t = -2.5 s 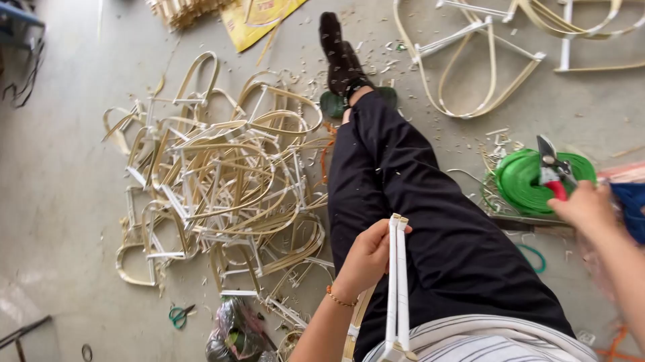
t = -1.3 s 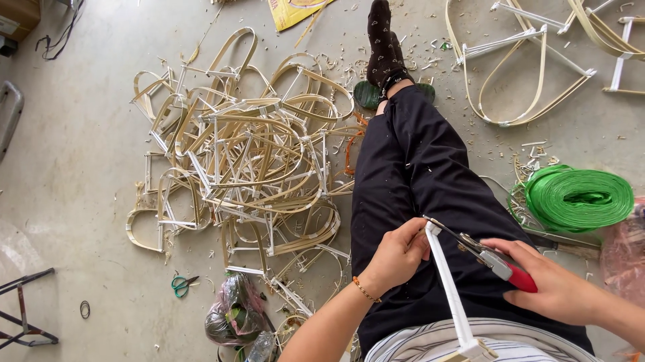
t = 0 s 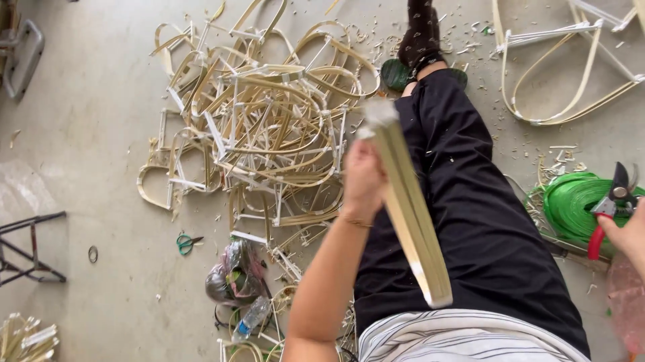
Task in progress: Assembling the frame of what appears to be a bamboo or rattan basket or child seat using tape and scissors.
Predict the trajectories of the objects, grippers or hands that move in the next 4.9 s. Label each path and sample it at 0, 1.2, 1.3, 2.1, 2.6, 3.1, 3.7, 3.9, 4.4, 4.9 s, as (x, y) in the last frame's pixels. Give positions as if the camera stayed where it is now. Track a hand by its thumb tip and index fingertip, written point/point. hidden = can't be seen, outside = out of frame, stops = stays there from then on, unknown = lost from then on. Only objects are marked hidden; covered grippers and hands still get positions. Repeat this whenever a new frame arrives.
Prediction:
red-handled pruning shears: (614, 204) outside stops
U-shaped bamboo frame with white crossbar: (405, 206) (289, 141) (289, 141) hidden hidden hidden hidden hidden hidden hidden
U-shaped bamboo frame with white crossbar: (547, 70) (546, 86) (537, 100) (464, 232) (470, 229) (450, 176) (503, 216) (503, 215) (493, 217) (449, 166)
left hand: (363, 140)/(370, 144) (420, 193)/(399, 168) (431, 191)/(414, 164) (437, 201)/(437, 188) (442, 202)/(445, 190) (427, 181)/(431, 163) (488, 199)/(499, 174) (489, 195)/(499, 173) (477, 188)/(481, 170) (463, 249)/(474, 243)
right hand: (601, 211)/(634, 203) (558, 135)/(562, 120) (575, 135)/(574, 116) (497, 197)/(486, 177) (503, 197)/(496, 180) (481, 195)/(496, 158) (512, 199)/(507, 169) (506, 199)/(505, 174) (515, 192)/(506, 176) (495, 189)/(490, 174)

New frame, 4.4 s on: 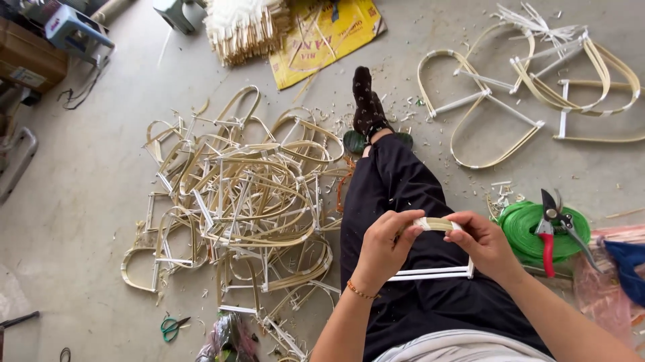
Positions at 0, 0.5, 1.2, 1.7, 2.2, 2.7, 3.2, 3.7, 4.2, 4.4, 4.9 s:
red-handled pruning shears: (550, 222) (550, 222) (550, 222) (550, 222) (550, 222) (550, 222) (550, 222) (550, 222) (555, 231) (544, 227) (470, 274)
U-shaped bamboo frame with white crossbar: (431, 248) (394, 210) (396, 222) (377, 262) (401, 243) (401, 248) (439, 246) (377, 239) (395, 292) (403, 299) (403, 319)
left hand: (417, 226)/(417, 211) (420, 284)/(427, 277) (382, 239)/(380, 231) (379, 240)/(388, 232) (345, 224)/(352, 218) (344, 226)/(351, 223) (416, 289)/(386, 250) (326, 207)/(329, 207) (397, 254)/(405, 254) (408, 254)/(417, 248) (414, 263)/(424, 259)
right hand: (456, 232)/(448, 220) (440, 231)/(437, 219) (456, 256)/(451, 236) (458, 287)/(454, 265) (464, 295)/(459, 265) (458, 290)/(454, 267) (456, 252)/(441, 247) (449, 250)/(451, 225) (555, 252)/(588, 246) (538, 256)/(531, 254) (479, 318)/(472, 296)

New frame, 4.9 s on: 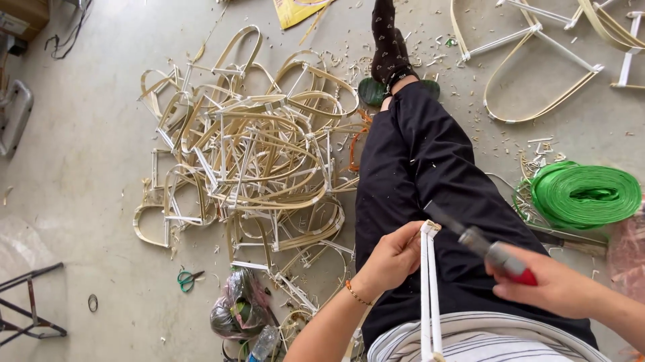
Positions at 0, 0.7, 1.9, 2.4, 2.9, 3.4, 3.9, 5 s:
red-handled pruning shears: (489, 249) (493, 264) (478, 189) (494, 216) (585, 193) (582, 204) hidden (584, 210)
U-shaped bamboo frame with white crossbar: (413, 302) (420, 309) (406, 253) (394, 278) (263, 167) (287, 167) stops
U-shaped bamboo frame with white crossbar: (536, 78) (536, 78) (536, 78) (536, 78) (536, 78) (536, 78) (535, 54) (448, 290)
left hand: (426, 236)/(438, 232) (436, 240)/(448, 244) (348, 210)/(358, 196) (413, 216)/(423, 222) (224, 202)/(216, 202) (392, 199)/(373, 178) (391, 199)/(373, 181) (433, 250)/(431, 236)
right hand: (494, 290)/(488, 266) (505, 306)/(482, 247) (457, 223)/(453, 208) (499, 236)/(500, 203) (582, 215)/(599, 213) (549, 200)/(559, 199) (510, 137)/(507, 132) (487, 248)/(483, 259)

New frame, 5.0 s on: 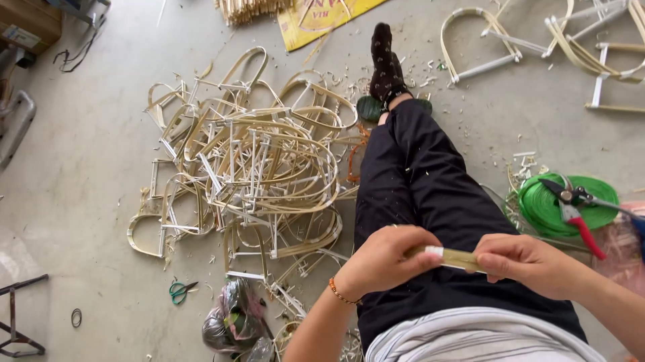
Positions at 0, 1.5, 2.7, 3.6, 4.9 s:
U-shaped bamboo frame with white crossbar: (453, 261) (471, 250) (465, 220) (444, 250) (487, 200)
left hand: (433, 250)/(431, 239) (456, 255)/(458, 242) (427, 219)/(433, 208) (377, 211)/(374, 196) (443, 231)/(432, 188)
right hand: (485, 255)/(481, 268) (474, 257)/(471, 230) (555, 182)/(531, 179) (524, 218)/(507, 236) (488, 199)/(477, 205)

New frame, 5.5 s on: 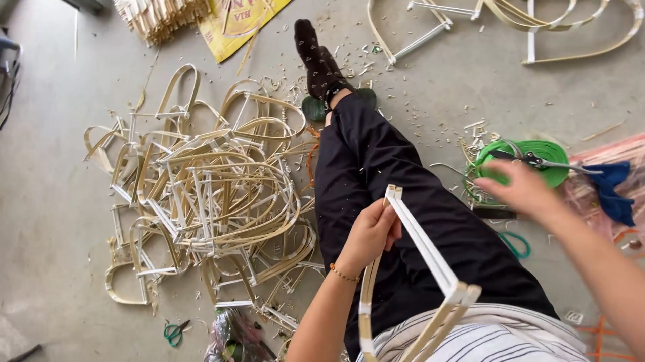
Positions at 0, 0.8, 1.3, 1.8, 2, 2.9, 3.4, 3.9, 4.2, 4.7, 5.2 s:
red-handled pruning shears: (524, 164) (485, 234) (460, 252) (447, 249) (441, 243) (526, 163) (527, 186) stops
blue cloth: (611, 189) (611, 189) (611, 189) (611, 189) (611, 189) (611, 189) (589, 201) (399, 222) (378, 180) (414, 229) (433, 183)
U-shaped bamboo frame with white crossbar: (408, 287) (416, 298) (414, 301) (421, 303) (409, 303) (345, 256) (314, 236) (379, 173) (413, 182) (365, 178) (451, 190)
left hand: (393, 204)/(403, 214) (404, 234)/(411, 246) (400, 238)/(405, 259) (402, 239)/(406, 258) (398, 238)/(401, 255) (327, 278)/(307, 260) (328, 269)/(331, 252) (374, 246)/(374, 230) (381, 261)/(386, 240) (326, 245)/(320, 230) (387, 260)/(392, 234)
right hand: (477, 192)/(488, 173) (482, 272)/(470, 246) (491, 289)/(452, 234) (462, 273)/(444, 236) (455, 262)/(442, 238) (517, 191)/(539, 168) (588, 205)/(604, 209) (392, 213)/(391, 206) (379, 195)/(383, 174) (412, 213)/(409, 214) (419, 188)/(416, 188)

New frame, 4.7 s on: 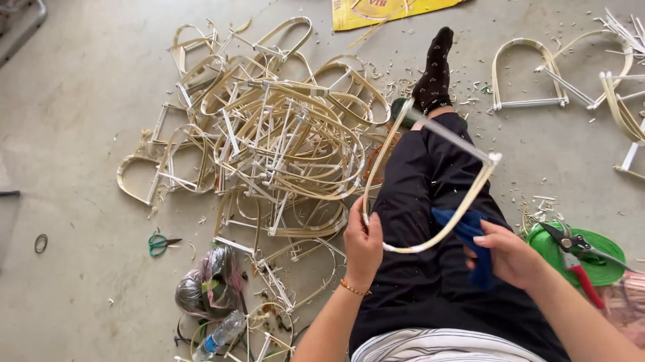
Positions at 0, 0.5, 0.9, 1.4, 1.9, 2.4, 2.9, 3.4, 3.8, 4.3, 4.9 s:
blue cloth: (471, 239) (518, 202) (481, 183) (553, 219) (585, 245) stops
U-shaped bamboo frame with white crossbar: (423, 181) (508, 223) (494, 214) (287, 164) (258, 130) stops
U-shaped bamboo frame with white crossbar: (627, 106) (627, 106) (627, 106) (627, 106) (627, 106) outside (591, 117) (478, 181) (478, 216) (478, 247) (470, 239)
left hand: (379, 220)/(377, 204) (434, 257)/(444, 237) (437, 259)/(447, 242) (301, 205)/(305, 201) (400, 204)/(385, 177) (394, 223)/(382, 203) (415, 200)/(405, 181) (433, 210)/(434, 198) (444, 262)/(435, 218) (453, 228)/(449, 206) (436, 212)/(436, 205)
right hand: (472, 225)/(464, 226) (494, 204)/(488, 203) (467, 189)/(477, 186) (546, 225)/(547, 226) (587, 212)/(601, 208) (591, 160)/(632, 142) (614, 152)/(605, 156) (577, 245)/(552, 250) (532, 225)/(517, 217) (508, 232)/(502, 209) (496, 217)/(487, 205)

